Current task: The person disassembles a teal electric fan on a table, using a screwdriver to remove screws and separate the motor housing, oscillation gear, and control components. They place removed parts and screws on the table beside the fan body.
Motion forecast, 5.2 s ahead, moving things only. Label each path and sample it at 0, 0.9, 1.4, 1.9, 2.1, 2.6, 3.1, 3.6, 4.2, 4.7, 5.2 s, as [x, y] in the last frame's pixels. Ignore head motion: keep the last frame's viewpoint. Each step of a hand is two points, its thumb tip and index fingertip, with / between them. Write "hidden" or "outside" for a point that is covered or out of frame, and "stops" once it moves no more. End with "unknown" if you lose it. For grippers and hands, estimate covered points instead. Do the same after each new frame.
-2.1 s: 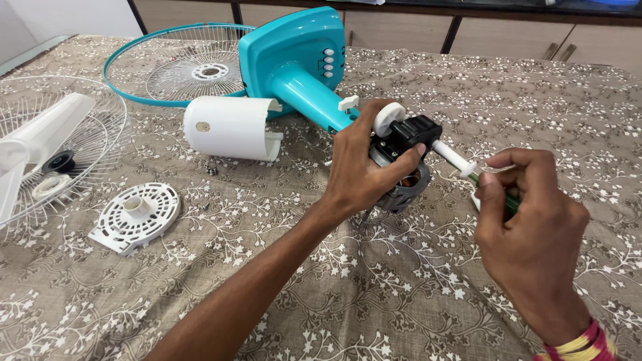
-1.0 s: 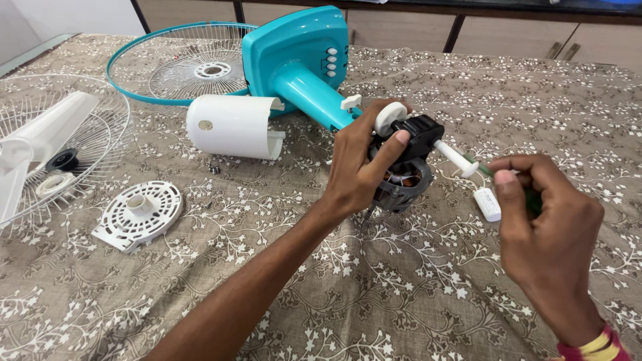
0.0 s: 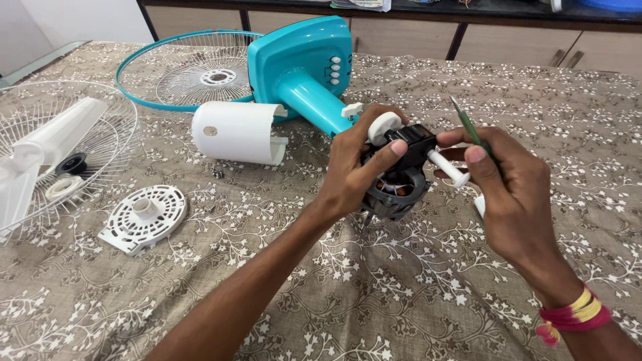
green screwdriver: [470, 130] [401, 190] [414, 184] [419, 186] [420, 188] [443, 200] [411, 257] [412, 261] [406, 259] stops
grey fan motor with black gearbox: [398, 180] [357, 195] [376, 194] [383, 209] [380, 215] [388, 210] [389, 213] stops
black gearbox cover with white knob: [436, 158] [380, 180] [362, 209] [366, 243] [363, 256] [374, 247] [376, 250] stops
teal fan base: [303, 79] [300, 74] [307, 79] [313, 85] [314, 85] [312, 92] stops
left hand: [399, 148]/[399, 127] [359, 136]/[364, 145] [333, 162]/[347, 173] [351, 191]/[344, 209] [356, 200]/[345, 217] [357, 250]/[354, 217] [366, 246]/[363, 226] stops
right hand: [469, 144]/[445, 139] [365, 242]/[379, 175] [400, 194]/[399, 179] [418, 196]/[407, 180] [412, 199]/[410, 184] [428, 204]/[429, 197] [433, 262]/[423, 274] [423, 257]/[409, 274] [416, 260]/[407, 273] [422, 267]/[408, 265] [419, 267]/[408, 267]

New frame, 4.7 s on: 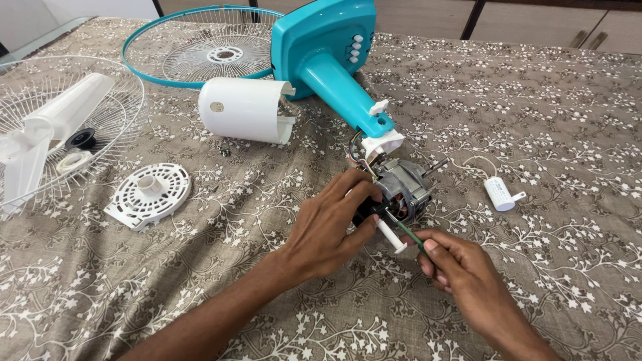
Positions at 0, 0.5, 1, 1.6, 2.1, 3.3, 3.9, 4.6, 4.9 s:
green screwdriver: [414, 238] [413, 237] [412, 238] [411, 237] [411, 235] [425, 242] [415, 233] [411, 233] [425, 247]
right hand: [429, 247]/[414, 245] [426, 246]/[414, 246] [424, 248]/[412, 261] [424, 246]/[411, 253] [423, 247]/[412, 249] [414, 249]/[419, 241] [423, 240]/[419, 240] [421, 252]/[413, 249] [411, 256]/[413, 246]

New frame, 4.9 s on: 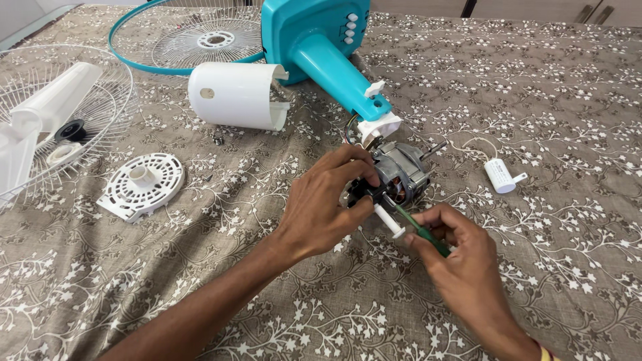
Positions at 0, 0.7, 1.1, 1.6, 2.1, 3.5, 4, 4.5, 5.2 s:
green screwdriver: [421, 231] [423, 228] [416, 206] [409, 212] [407, 213] [423, 203] [435, 195] [438, 195] [429, 219]
left hand: [360, 204]/[367, 188] [363, 204]/[370, 189] [365, 207]/[372, 191] [370, 206]/[375, 190] [369, 206]/[374, 192] [376, 205]/[377, 185] [374, 207]/[373, 183] [373, 205]/[374, 182] [377, 224]/[378, 198]
right hand: [407, 240]/[409, 230] [415, 242]/[414, 220] [414, 215]/[412, 214] [424, 220]/[422, 249] [415, 223]/[415, 215] [397, 204]/[402, 199] [396, 203]/[402, 195] [396, 202]/[403, 195] [403, 215]/[399, 192]

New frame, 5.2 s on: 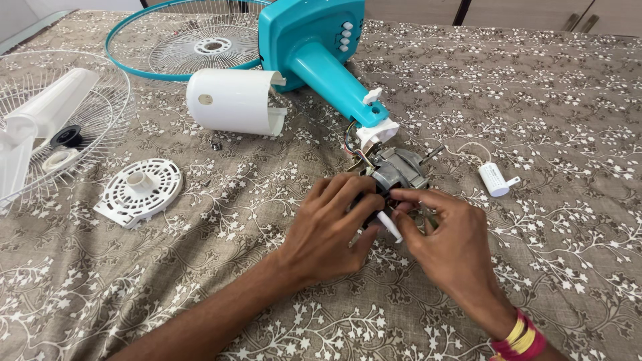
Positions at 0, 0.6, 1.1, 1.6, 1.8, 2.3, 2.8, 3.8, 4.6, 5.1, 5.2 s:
green screwdriver: [426, 223] [425, 223] [426, 222] [427, 216] [428, 213] [411, 230] [424, 245] [422, 219] [244, 163] [191, 161] [196, 158]
black gearbox cover with white knob: [384, 219] [387, 221] [383, 217] [383, 217] [383, 217] [382, 216] [388, 233] [368, 215] [139, 114] [150, 124] [163, 130]
left hand: [375, 228]/[376, 203] [381, 233]/[382, 216] [352, 214]/[348, 181] [350, 193]/[348, 180] [363, 216]/[343, 184] [357, 217]/[345, 187] [359, 216]/[349, 188] [358, 210]/[363, 199] [131, 122]/[139, 108] [153, 130]/[143, 126] [165, 137]/[154, 133]
right hand: [400, 219]/[396, 197] [406, 214]/[399, 197] [408, 220]/[400, 212] [412, 210]/[409, 233] [410, 216]/[406, 239] [389, 227]/[393, 237] [403, 248]/[417, 260] [382, 218]/[402, 248] [223, 169]/[206, 161] [204, 170]/[186, 172] [210, 168]/[191, 170]

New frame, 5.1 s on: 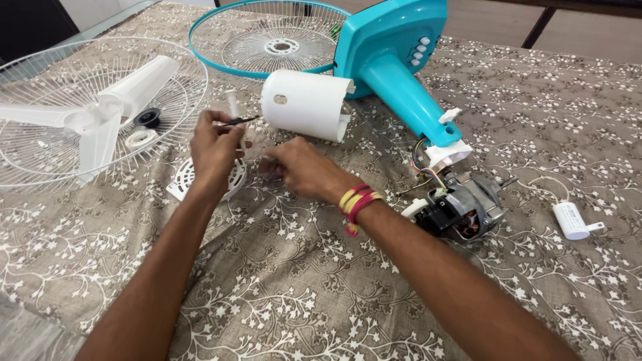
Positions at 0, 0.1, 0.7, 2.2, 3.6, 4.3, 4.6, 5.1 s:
green screwdriver: [271, 159] [275, 158] [326, 159] [521, 225] [516, 235] [518, 234] [516, 233] [523, 234]
black gearbox cover with white knob: [238, 120] [247, 127] [283, 144] [293, 161] stops
left hand: [238, 126]/[230, 121] [247, 134]/[238, 128] [273, 159]/[275, 142] [412, 238]/[428, 195] [396, 214]/[397, 181] [437, 228]/[430, 190] [435, 226]/[429, 189] [439, 237]/[432, 188]
right hand: [280, 170]/[264, 169] [287, 168]/[269, 168] [333, 161]/[319, 162] [501, 224]/[503, 209] [487, 241]/[505, 210] [497, 229]/[503, 210] [494, 229]/[502, 210] [497, 230]/[502, 217]

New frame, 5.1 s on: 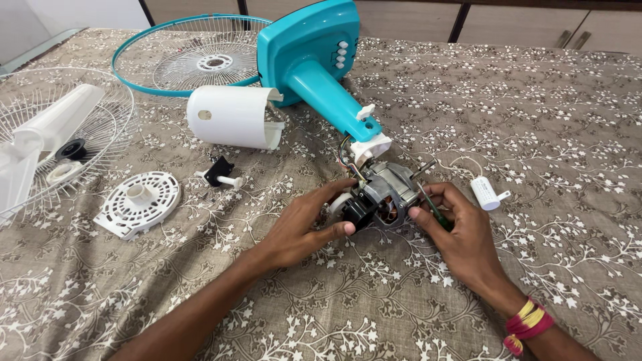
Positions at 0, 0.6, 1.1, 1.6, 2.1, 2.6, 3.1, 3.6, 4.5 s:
green screwdriver: [437, 213] [447, 208] [452, 200] [455, 194] [477, 167] [484, 172] [457, 184] [456, 182] [471, 173]
grey fan motor with black gearbox: [383, 196] [384, 195] [392, 193] [399, 195] [414, 198] [419, 203] stops
left hand: [353, 229]/[352, 182] [356, 229]/[353, 181] [369, 222]/[363, 178] [378, 227]/[368, 180] [388, 237]/[383, 182] [387, 244]/[385, 191] [370, 233]/[374, 202] [360, 236]/[363, 218] [357, 229]/[358, 201]
right hand: [413, 212]/[420, 200] [417, 207]/[423, 198] [426, 201]/[426, 194] [434, 201]/[434, 193] [457, 165]/[446, 175] [468, 173]/[456, 178] [458, 195]/[445, 188] [455, 195]/[445, 190] [476, 183]/[461, 173]

